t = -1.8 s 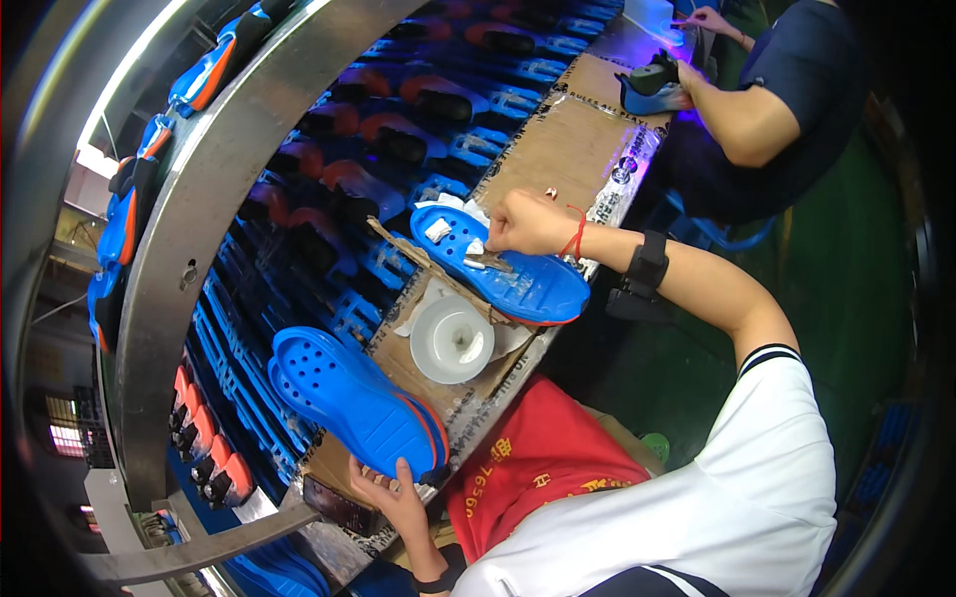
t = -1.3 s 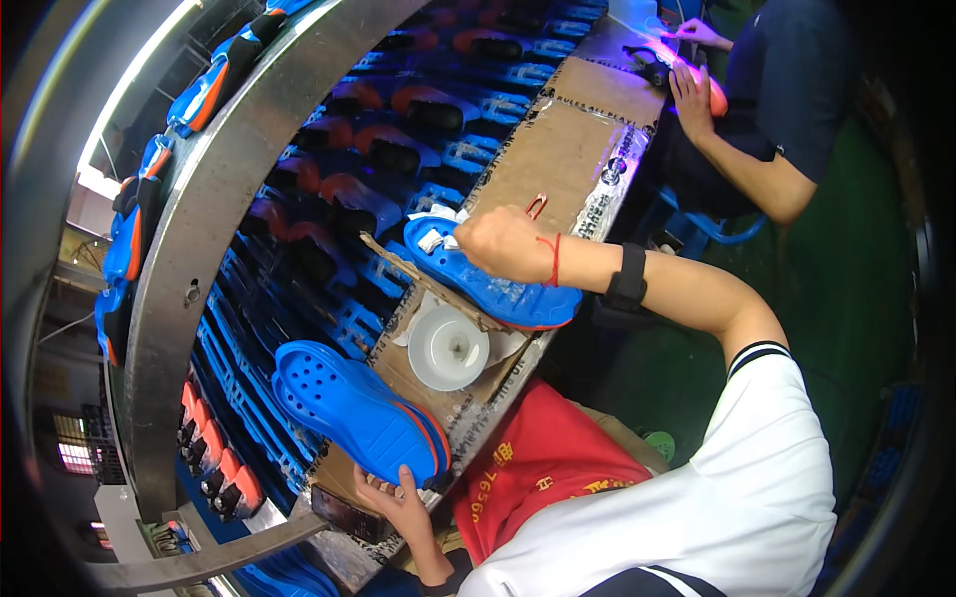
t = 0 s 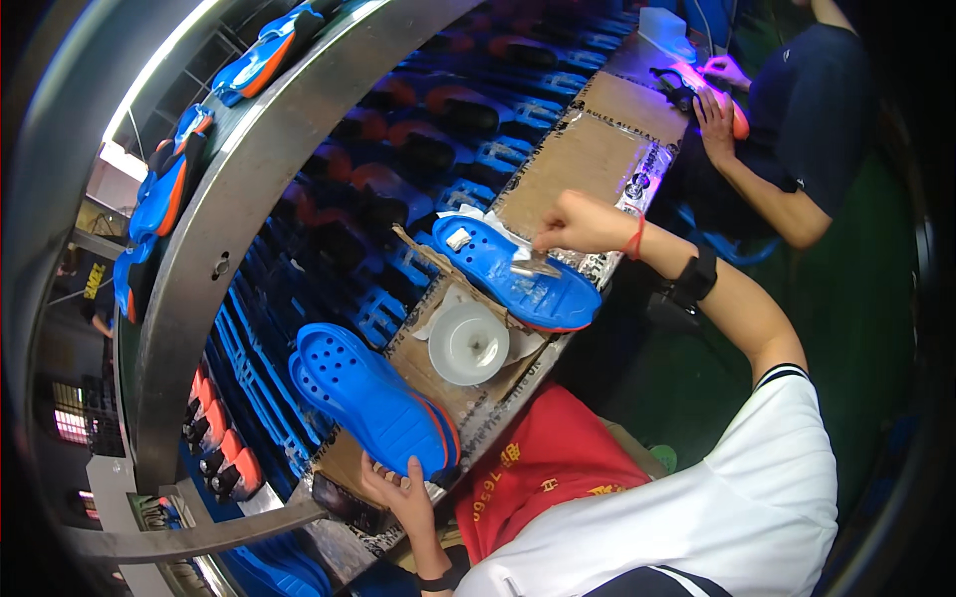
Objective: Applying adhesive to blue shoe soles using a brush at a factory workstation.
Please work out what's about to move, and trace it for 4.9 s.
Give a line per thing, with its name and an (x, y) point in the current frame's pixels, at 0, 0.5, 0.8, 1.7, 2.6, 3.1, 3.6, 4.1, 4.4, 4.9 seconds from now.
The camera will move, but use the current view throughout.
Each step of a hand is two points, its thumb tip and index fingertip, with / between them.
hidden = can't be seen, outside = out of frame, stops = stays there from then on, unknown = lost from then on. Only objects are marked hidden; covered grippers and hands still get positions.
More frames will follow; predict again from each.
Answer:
red thread snips: (560, 216) (560, 216) (551, 228) (475, 222) (468, 345) (465, 338) (467, 342) (463, 354) (457, 339) (465, 349)
metal clip with white pad: (536, 269) (554, 299) stops
white cotton pad: (459, 239) (459, 239) (459, 239) (460, 216) (456, 349) (453, 338) (455, 344) (454, 357) (444, 337) (455, 347)
small white cotton piece: (521, 254) (546, 284) (546, 284) (546, 284) hidden hidden hidden hidden hidden hidden
right hand: (544, 248)/(550, 246) (563, 278)/(565, 278) (554, 228)/(550, 219) (482, 236)/(495, 218) (496, 343)/(493, 336) (494, 338)/(492, 330) (500, 342)/(497, 334) (484, 356)/(492, 344) (490, 345)/(488, 335) (483, 350)/(497, 339)

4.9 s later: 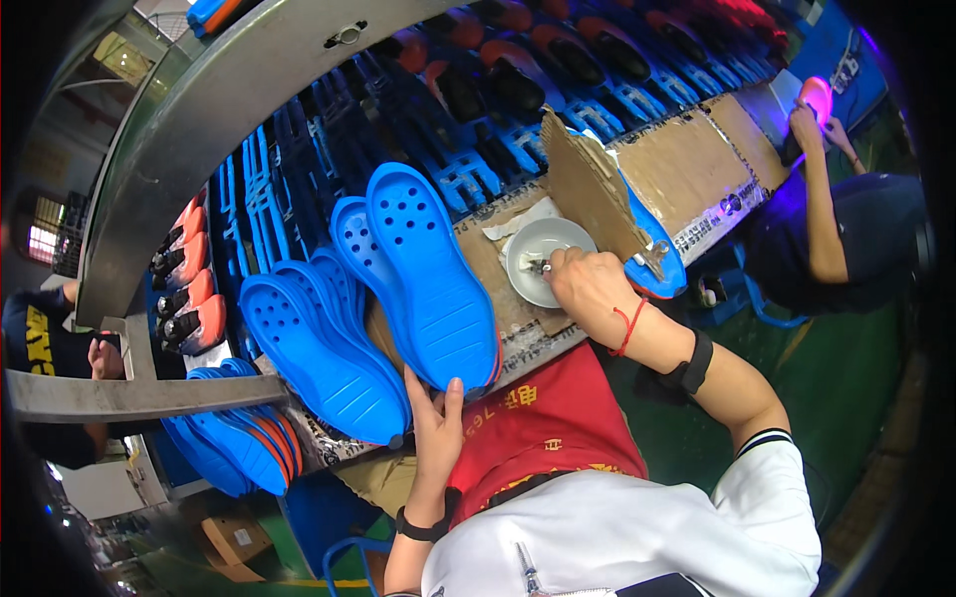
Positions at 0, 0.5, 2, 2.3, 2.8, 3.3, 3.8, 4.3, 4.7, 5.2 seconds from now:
red thread snips: (542, 267) (546, 257) (589, 286) (587, 276) (566, 281) (541, 285) (551, 297) (526, 278) (567, 284) (548, 243)
white cotton pad: (527, 261) (526, 253) (576, 293) (566, 293) (547, 291) (527, 289) (535, 303) (512, 281) (557, 290) (539, 247)
left hand: (454, 382)/(411, 353) (459, 381)/(414, 353) (471, 385)/(424, 354) (471, 392)/(420, 363) (463, 399)/(413, 369) (461, 398)/(413, 368) (454, 396)/(408, 368) (450, 394)/(410, 365) (458, 393)/(409, 366) (468, 384)/(421, 357)
right hand: (549, 278)/(566, 273) (544, 271)/(569, 268) (594, 290)/(614, 278) (618, 284)/(617, 279) (597, 299)/(614, 285) (551, 295)/(580, 284) (572, 307)/(585, 286) (571, 287)/(564, 277) (606, 290)/(597, 274) (580, 245)/(574, 235)

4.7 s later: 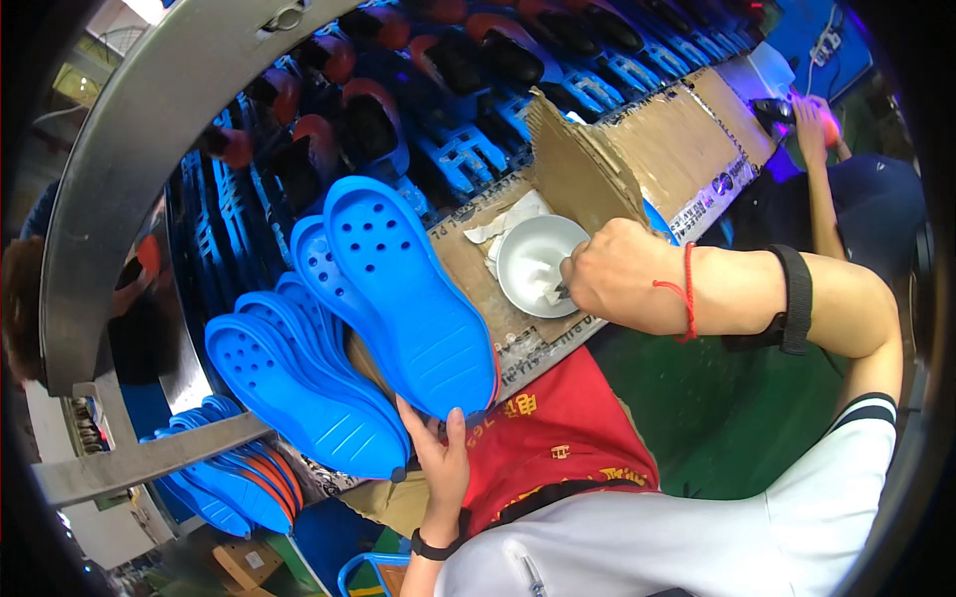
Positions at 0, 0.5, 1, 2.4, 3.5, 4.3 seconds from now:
red thread snips: (565, 288) (538, 242) (585, 254) hidden hidden hidden
white cotton pad: (554, 296) (529, 247) (579, 265) hidden hidden hidden
left hand: (455, 413)/(399, 387) (466, 403)/(411, 377) (469, 400)/(404, 372) (471, 398)/(407, 369) unknown
right hand: (608, 292)/(597, 275) (574, 242)/(566, 231) (611, 246)/(604, 228) (607, 237)/(614, 212) (608, 245)/(601, 232) (605, 253)/(577, 216)

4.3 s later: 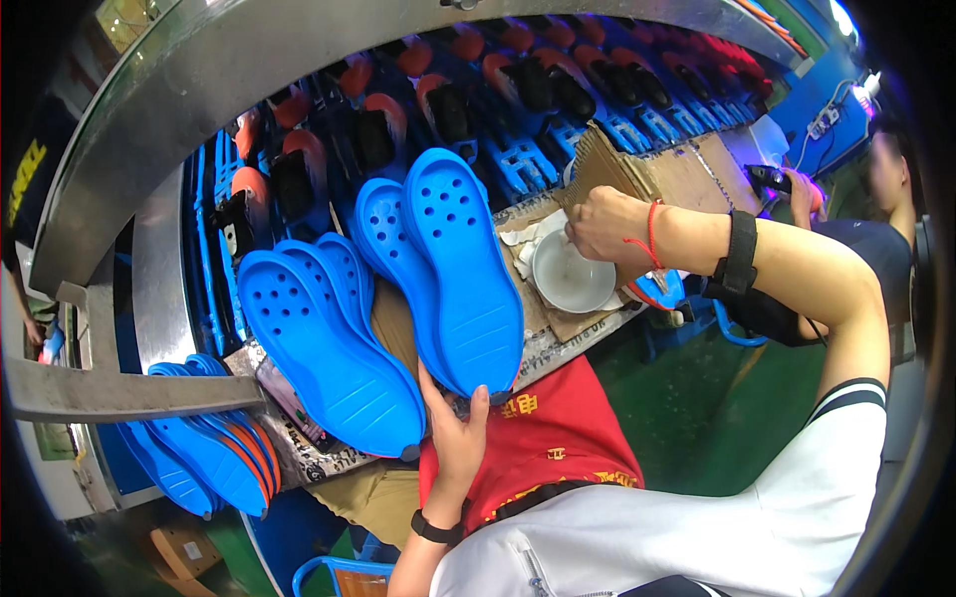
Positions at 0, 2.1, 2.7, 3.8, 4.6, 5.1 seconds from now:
red thread snips: hidden (549, 270) (555, 263) (617, 170) (642, 203) (642, 203)
white cotton pad: hidden (539, 271) (549, 263) (607, 163) (602, 180) (602, 180)
left hand: (481, 387)/(422, 357) (457, 389)/(411, 362) (455, 389)/(411, 364) (435, 388)/(393, 367) (432, 363)/(414, 354) (409, 417)/(386, 411)
right hand: (616, 270)/(596, 236) (578, 283)/(577, 269) (582, 286)/(586, 273) (614, 181)/(628, 178) (645, 204)/(653, 197) (614, 313)/(612, 312)

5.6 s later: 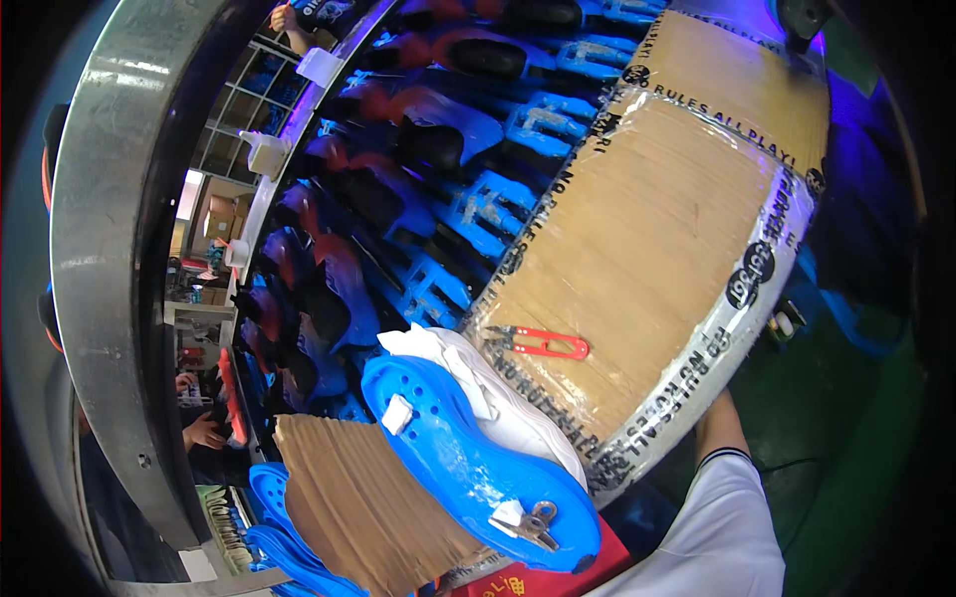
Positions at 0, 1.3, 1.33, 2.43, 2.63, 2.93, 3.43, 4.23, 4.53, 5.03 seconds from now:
translucent plastic bottle: hidden (697, 528) (686, 551) outside outside outside outside outside outside outside
left hand: (358, 583)/(380, 561) outside outside/(611, 585) outside outside outside outside outside stops
right hand: (664, 345)/(661, 337) (724, 550)/(725, 524) (718, 574)/(720, 550) outside outside unknown

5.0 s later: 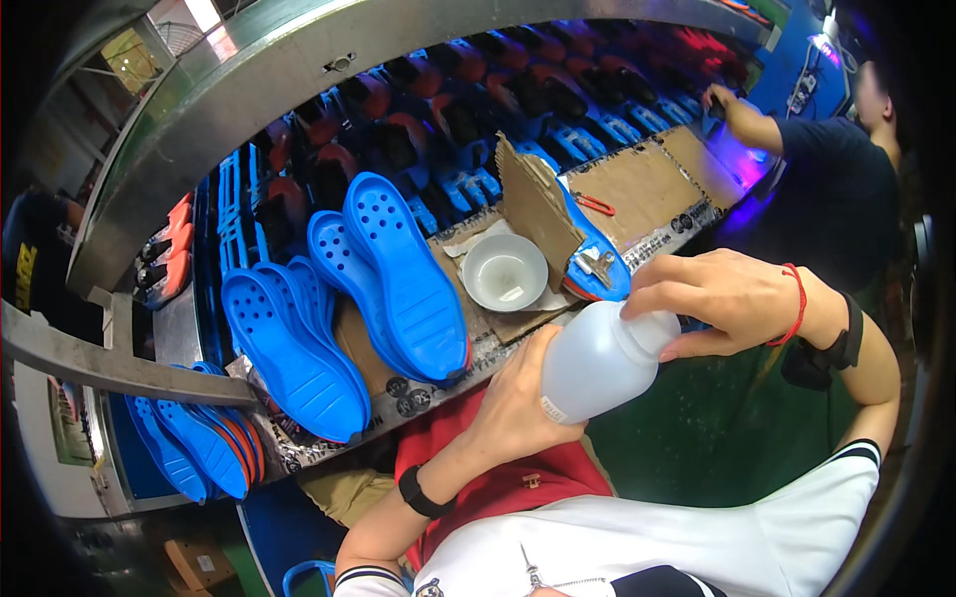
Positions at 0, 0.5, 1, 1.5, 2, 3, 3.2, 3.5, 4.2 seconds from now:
translucent plastic bottle: (600, 363) (603, 358) (602, 374) (579, 364) (449, 399) (325, 482) (321, 482) (317, 480) (323, 474)
white bottle cap: (651, 324) (664, 316) (668, 322) (668, 206) (633, 204) stops
stack of blue shoe soles: (399, 279) (399, 279) (399, 279) (399, 279) (399, 279) (397, 289) (384, 291) (382, 295) (365, 311)
left hand: (582, 413)/(568, 322) (590, 420)/(578, 310) (582, 442)/(593, 335) (568, 431)/(565, 319) (502, 473)/(466, 384) (386, 518)/(317, 465) (379, 516)/(312, 464) (373, 513)/(309, 458) (369, 509)/(310, 451)
right hand: (678, 354)/(639, 316) (693, 334)/(670, 346) (701, 384)/(674, 367) (674, 230)/(641, 184) (624, 216)/(625, 191) (426, 258)/(421, 247) (402, 264)/(402, 250) (390, 288)/(417, 245) (377, 324)/(394, 277)

